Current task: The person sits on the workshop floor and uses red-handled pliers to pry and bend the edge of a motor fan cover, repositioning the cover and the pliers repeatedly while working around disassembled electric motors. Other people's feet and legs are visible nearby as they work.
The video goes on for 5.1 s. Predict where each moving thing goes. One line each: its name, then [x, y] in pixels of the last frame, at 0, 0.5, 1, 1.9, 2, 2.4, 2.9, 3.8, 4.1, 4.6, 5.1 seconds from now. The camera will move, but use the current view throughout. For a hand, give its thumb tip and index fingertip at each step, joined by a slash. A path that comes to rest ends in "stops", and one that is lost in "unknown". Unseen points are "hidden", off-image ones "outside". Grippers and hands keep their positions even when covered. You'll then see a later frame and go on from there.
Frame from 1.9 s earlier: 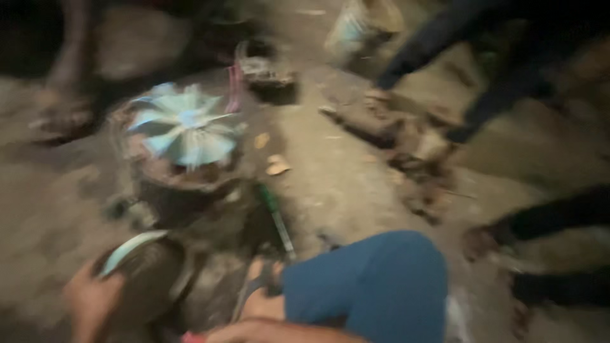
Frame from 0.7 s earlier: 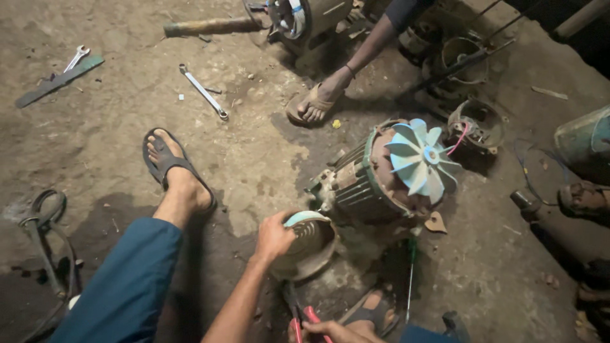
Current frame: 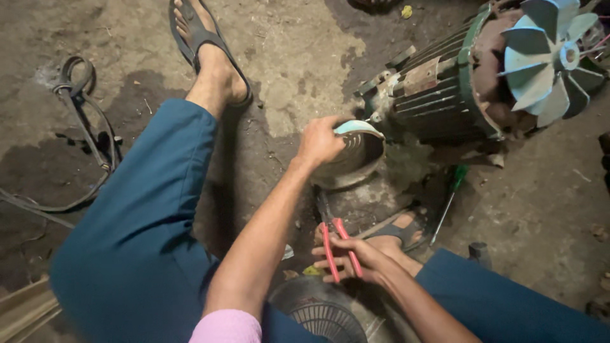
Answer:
light teal round motor fan cover: [351, 154] [349, 154] [360, 155] [322, 148] [322, 148] [321, 149] [321, 149] [319, 166] [307, 161] [314, 158] [323, 149]
red-handled pliers: [334, 233] [334, 235] [335, 250] [357, 215] [357, 214] [366, 213] [369, 211] [362, 185] [355, 186] [355, 185] [359, 175]
left hand: [341, 134]/[350, 117] [335, 136]/[346, 118] [355, 134]/[366, 120] [295, 149]/[286, 131] [298, 153]/[291, 135] [329, 188]/[324, 179] [331, 182]/[329, 183] [319, 166]/[312, 143] [307, 145]/[282, 114] [310, 118]/[303, 107] [321, 108]/[308, 94]
right hand: [331, 237]/[318, 237] [334, 239]/[329, 245] [330, 257]/[328, 255] [351, 219]/[351, 220] [351, 218]/[350, 218] [360, 213]/[359, 213] [367, 210]/[364, 208] [365, 199]/[362, 184] [364, 201]/[352, 186] [356, 206]/[360, 180] [357, 192]/[360, 169]

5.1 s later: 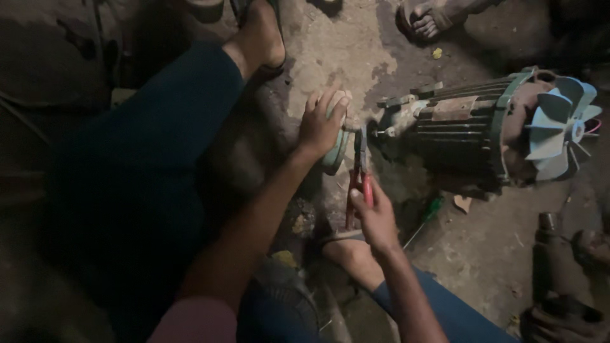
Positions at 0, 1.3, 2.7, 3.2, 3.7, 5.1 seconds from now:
light teal round motor fan cover: [332, 143] [334, 138] hidden hidden [323, 127] [329, 132]
red-handled pliers: [360, 177] [348, 164] hidden hidden [375, 175] [353, 164]
left hand: [346, 104]/[337, 87] [344, 101]/[334, 86] [295, 25]/[273, 14] [296, 29]/[271, 14] [328, 80]/[304, 66] [337, 94]/[324, 83]
right hand: [355, 192]/[362, 172] [334, 175]/[337, 161] unknown

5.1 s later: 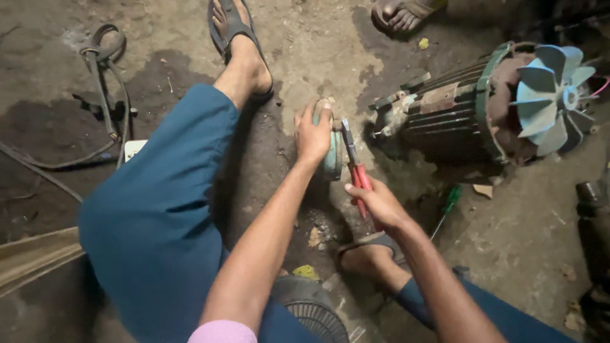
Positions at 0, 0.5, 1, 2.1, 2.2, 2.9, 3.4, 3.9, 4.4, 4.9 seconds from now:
light teal round motor fan cover: [327, 143] [329, 145] [322, 139] [335, 148] [338, 151] [329, 157] [336, 165] [332, 169] [339, 184] [338, 181]
red-handled pliers: [356, 170] [361, 167] [352, 150] [375, 183] [378, 185] [369, 201] [385, 232] [382, 236] [377, 258] [367, 263]
left hand: [327, 106]/[314, 98] [328, 108]/[319, 99] [318, 97]/[308, 94] [341, 121]/[330, 105] [344, 124]/[334, 107] [336, 146]/[329, 122] [353, 173]/[349, 147] [349, 184]/[347, 157] [355, 212]/[359, 188] [350, 204]/[352, 181]
right hand: [348, 187]/[349, 183] [361, 192]/[361, 189] [351, 172]/[351, 161] [378, 200]/[370, 191] [381, 201]/[370, 194] [377, 222]/[362, 200] [395, 248]/[380, 248] [394, 242]/[384, 258] [385, 265]/[375, 282] [370, 283]/[355, 269]

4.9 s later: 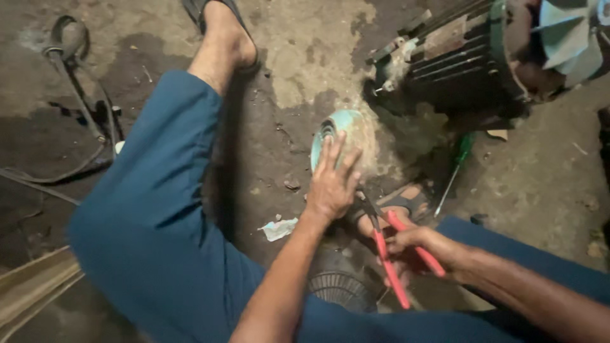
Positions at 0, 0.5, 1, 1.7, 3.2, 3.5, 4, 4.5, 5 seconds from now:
light teal round motor fan cover: [343, 149] [331, 130] [333, 123] [351, 104] [341, 109] [338, 122] [342, 132] stops
red-handled pliers: [385, 230] [372, 213] [359, 201] [383, 144] [394, 163] [405, 187] [411, 204] [408, 218] [401, 211]
left hand: [359, 171]/[358, 147] [343, 137]/[335, 111] [341, 121]/[334, 98] [356, 69]/[346, 51] [353, 81]/[347, 64] [362, 110]/[359, 88] [370, 131]/[374, 112] [365, 145]/[371, 123] [364, 148]/[371, 126]
right hand: [391, 249]/[374, 236] [369, 241]/[365, 224] [357, 225]/[366, 184] [375, 176]/[372, 149] [404, 191]/[386, 168] [423, 206]/[397, 196] [430, 224]/[402, 219] [430, 233]/[399, 232] [421, 226]/[391, 226]

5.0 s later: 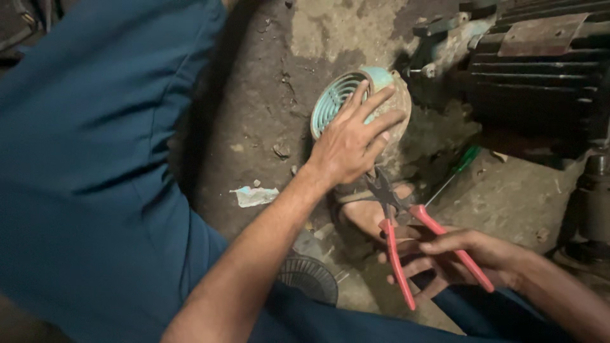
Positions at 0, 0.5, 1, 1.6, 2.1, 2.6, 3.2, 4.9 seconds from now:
light teal round motor fan cover: [360, 114] [364, 118] [364, 119] [363, 114] [352, 102] [341, 84] [347, 98] [359, 122]
red-handled pliers: [402, 219] [407, 214] [407, 214] [397, 219] [370, 203] [357, 168] [381, 198] hidden
left hand: [384, 137]/[401, 114] [384, 144]/[404, 121] [390, 141]/[405, 124] [389, 129]/[402, 110] [367, 98]/[376, 80] [338, 55]/[348, 36] [362, 90]/[359, 59] [346, 113]/[366, 88]
right hand: [423, 245]/[383, 229] [429, 222]/[386, 233] [433, 227]/[393, 237] [405, 248]/[374, 224] [363, 234]/[354, 209] [347, 189]/[366, 145] [385, 229]/[368, 205] unknown

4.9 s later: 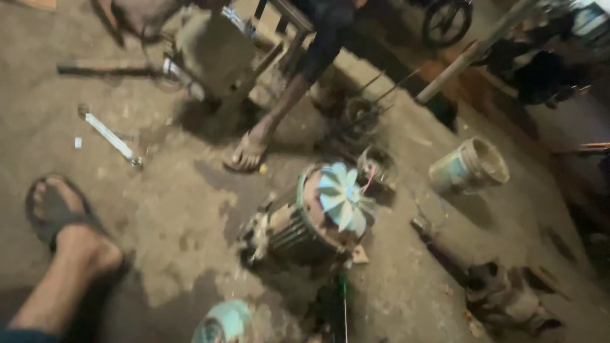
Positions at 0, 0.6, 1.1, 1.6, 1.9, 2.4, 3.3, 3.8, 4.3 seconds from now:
light teal round motor fan cover: [225, 325] [234, 316] outside [208, 323] [187, 316] [193, 314] [208, 339] outside [211, 342]
left hand: [210, 325]/[216, 297] [151, 272]/[150, 246] outside [217, 327]/[207, 298] [192, 307]/[180, 285] [197, 303]/[189, 280] outside/[232, 331] outside outside/[229, 335]

